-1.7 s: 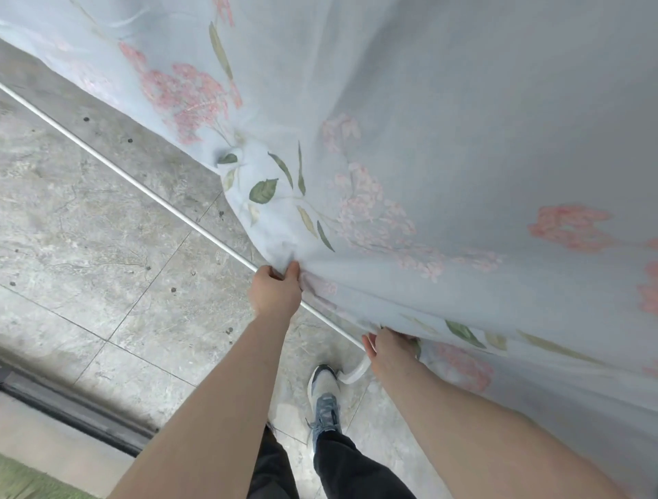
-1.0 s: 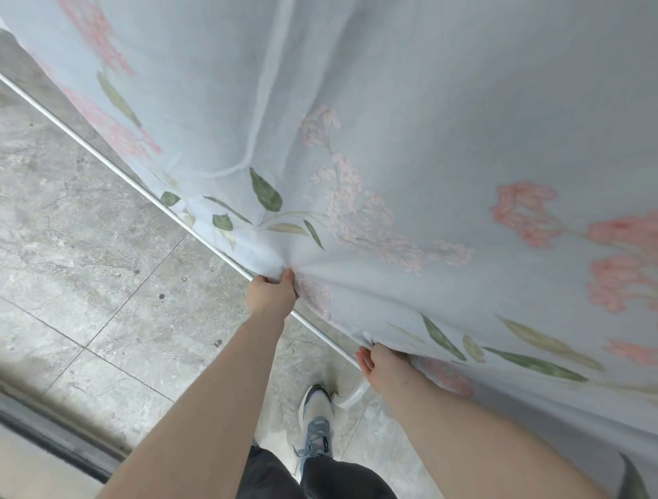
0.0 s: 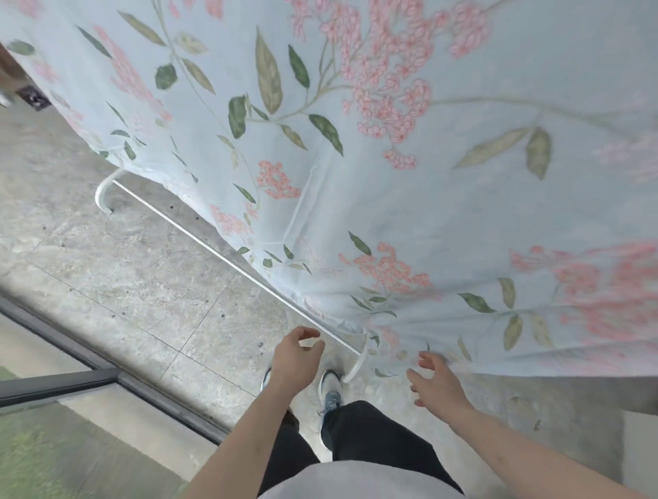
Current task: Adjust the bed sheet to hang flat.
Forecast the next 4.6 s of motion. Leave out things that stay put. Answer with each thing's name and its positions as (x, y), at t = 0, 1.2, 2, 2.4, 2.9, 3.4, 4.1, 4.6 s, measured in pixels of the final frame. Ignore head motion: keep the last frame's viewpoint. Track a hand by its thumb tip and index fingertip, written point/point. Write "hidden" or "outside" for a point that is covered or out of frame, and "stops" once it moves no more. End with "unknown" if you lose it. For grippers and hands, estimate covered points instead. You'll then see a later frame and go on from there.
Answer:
light blue floral bed sheet: (380, 154) (380, 154) (380, 154) (380, 154) (380, 154) (380, 154) outside outside
left hand: (319, 340)/(319, 334) (311, 335)/(310, 326) (25, 175)/(24, 168) outside outside outside outside outside
right hand: (409, 369)/(417, 353) (434, 341)/(430, 356) (141, 176)/(176, 162) (39, 81)/(78, 70) outside outside outside outside

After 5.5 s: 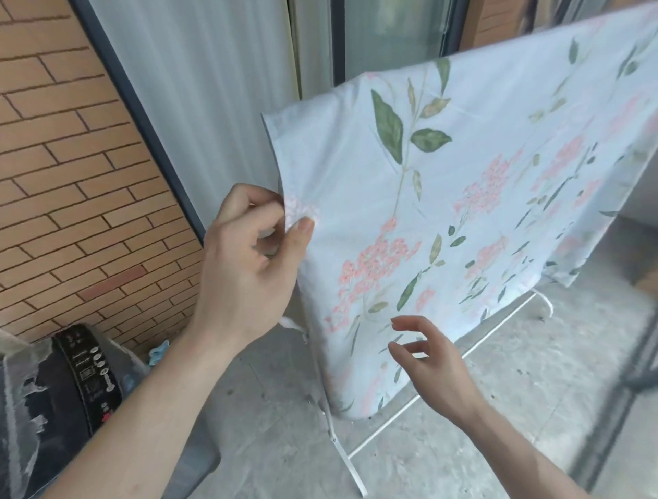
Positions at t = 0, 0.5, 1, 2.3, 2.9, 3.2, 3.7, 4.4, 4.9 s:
light blue floral bed sheet: (463, 206) (345, 219) (305, 191) (314, 133) (328, 133) (350, 123) (345, 118) (338, 129) (337, 126)
left hand: (304, 216)/(292, 238) (276, 228)/(269, 241) (265, 191)/(266, 155) (254, 101)/(248, 112) (261, 78)/(277, 86) (357, 53)/(378, 61) (379, 57)/(393, 75) (382, 51)/(399, 106) (386, 50)/(403, 95)
right hand: (395, 342)/(393, 323) (342, 350)/(349, 327) (321, 307)/(335, 300) (275, 225)/(288, 217) (278, 224)/(291, 222) (275, 187)/(282, 195) (274, 158)/(269, 181) (236, 162)/(246, 182) (261, 114)/(257, 134)

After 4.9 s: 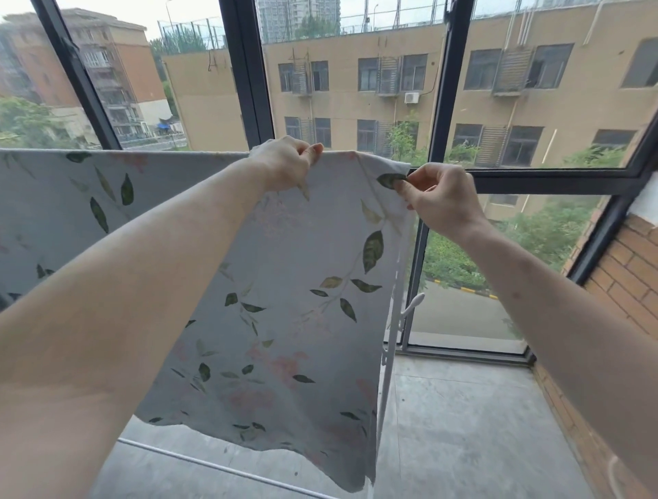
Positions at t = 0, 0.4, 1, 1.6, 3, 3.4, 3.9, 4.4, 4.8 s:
light blue floral bed sheet: (236, 293) (233, 295) (211, 301) (212, 291) (212, 291) (212, 291) (212, 291) outside outside
left hand: (321, 143)/(311, 167) (329, 142)/(324, 168) (316, 146)/(311, 171) (210, 184)/(204, 150) outside outside outside outside outside
right hand: (394, 178)/(402, 185) (408, 160)/(409, 173) (355, 211)/(354, 199) (260, 193)/(252, 169) outside outside outside outside outside

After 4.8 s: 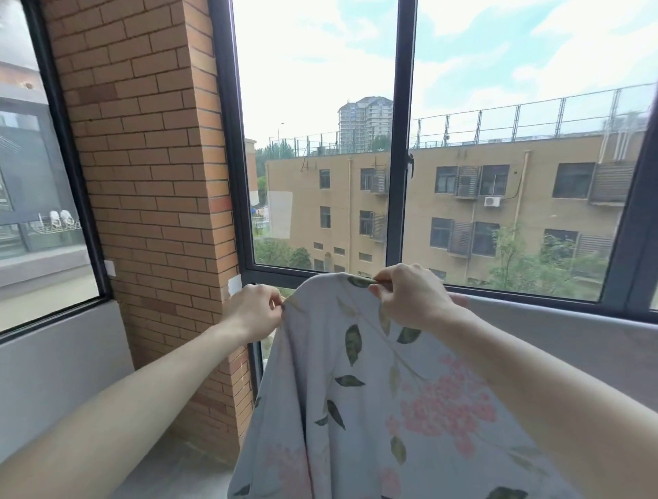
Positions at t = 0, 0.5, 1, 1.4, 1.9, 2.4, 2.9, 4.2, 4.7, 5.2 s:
light blue floral bed sheet: (442, 406) (446, 419) (456, 457) (456, 455) (466, 456) (466, 472) (468, 479) (507, 488) (516, 481) (554, 497)
left hand: (276, 301)/(279, 306) (288, 291)/(295, 299) (283, 349)/(273, 350) (255, 295)/(261, 301) (290, 324)/(296, 320) (278, 342)/(280, 348) (281, 313)/(284, 294) (356, 297)/(370, 289) (366, 299)/(365, 297) (374, 306)/(379, 290)
right hand: (372, 282)/(371, 286) (373, 279)/(374, 288) (371, 280)/(374, 289) (373, 283)/(375, 291) (372, 278)/(376, 288) (371, 282)/(377, 290) (374, 280)/(381, 284) (422, 276)/(449, 313) (571, 313)/(592, 335) (556, 312)/(554, 313)

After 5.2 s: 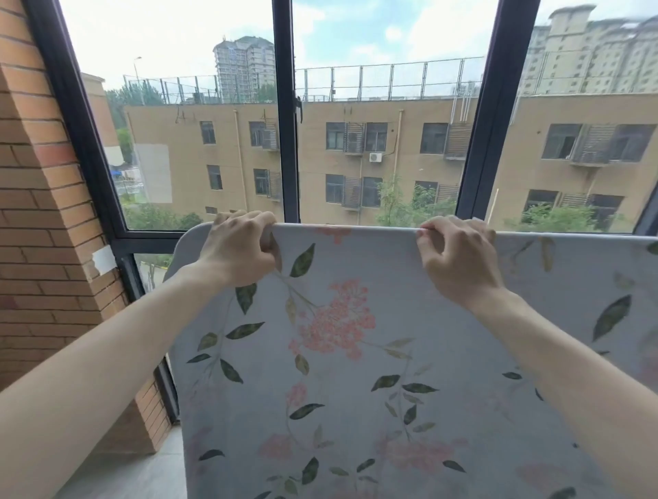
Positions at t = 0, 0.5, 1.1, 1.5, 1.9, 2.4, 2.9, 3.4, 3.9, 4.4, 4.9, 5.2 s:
light blue floral bed sheet: (422, 370) (374, 378) (351, 374) (358, 373) (352, 371) (352, 374) (352, 372) (366, 370) (370, 362) (369, 359) (375, 356) (393, 367)
left hand: (268, 250)/(272, 234) (145, 325)/(147, 298) (158, 307)/(162, 314) (171, 316)/(181, 319) (161, 257)/(168, 259) (184, 290)/(195, 293) (189, 247)/(201, 243) (193, 263)/(203, 254) (163, 268)/(174, 276) (163, 271)/(186, 275) (259, 220)/(248, 241) (255, 216)/(245, 238)
right hand: (420, 231)/(419, 234) (261, 257)/(255, 228) (254, 262)/(256, 224) (255, 265)/(258, 226) (255, 265)/(256, 225) (254, 267)/(256, 225) (257, 265)/(256, 225) (299, 233)/(332, 247) (298, 233)/(331, 248) (297, 230)/(330, 246) (307, 235)/(312, 229) (382, 234)/(393, 229)

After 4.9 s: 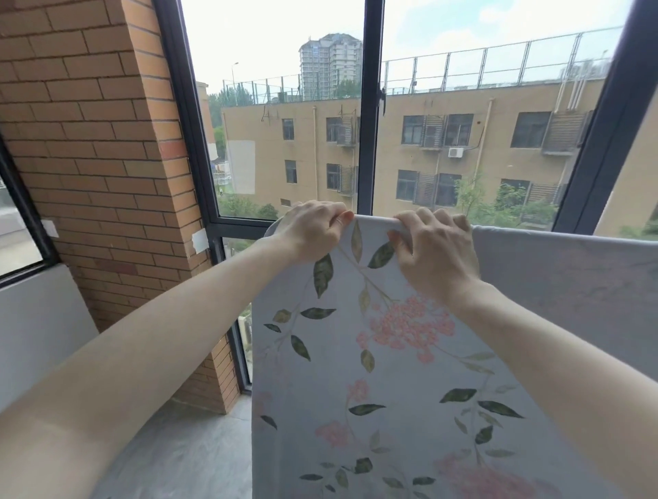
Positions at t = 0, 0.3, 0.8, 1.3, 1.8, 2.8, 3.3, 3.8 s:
light blue floral bed sheet: (458, 365) (477, 382) (508, 402) (553, 429) outside outside outside outside
left hand: (346, 211)/(334, 230) (343, 206)/(331, 228) (452, 226)/(438, 235) (451, 234)/(436, 245) (643, 250)/(603, 256) outside outside outside
right hand: (393, 229)/(399, 223) (478, 233)/(492, 229) (506, 244)/(515, 230) (644, 277)/outside outside outside outside outside

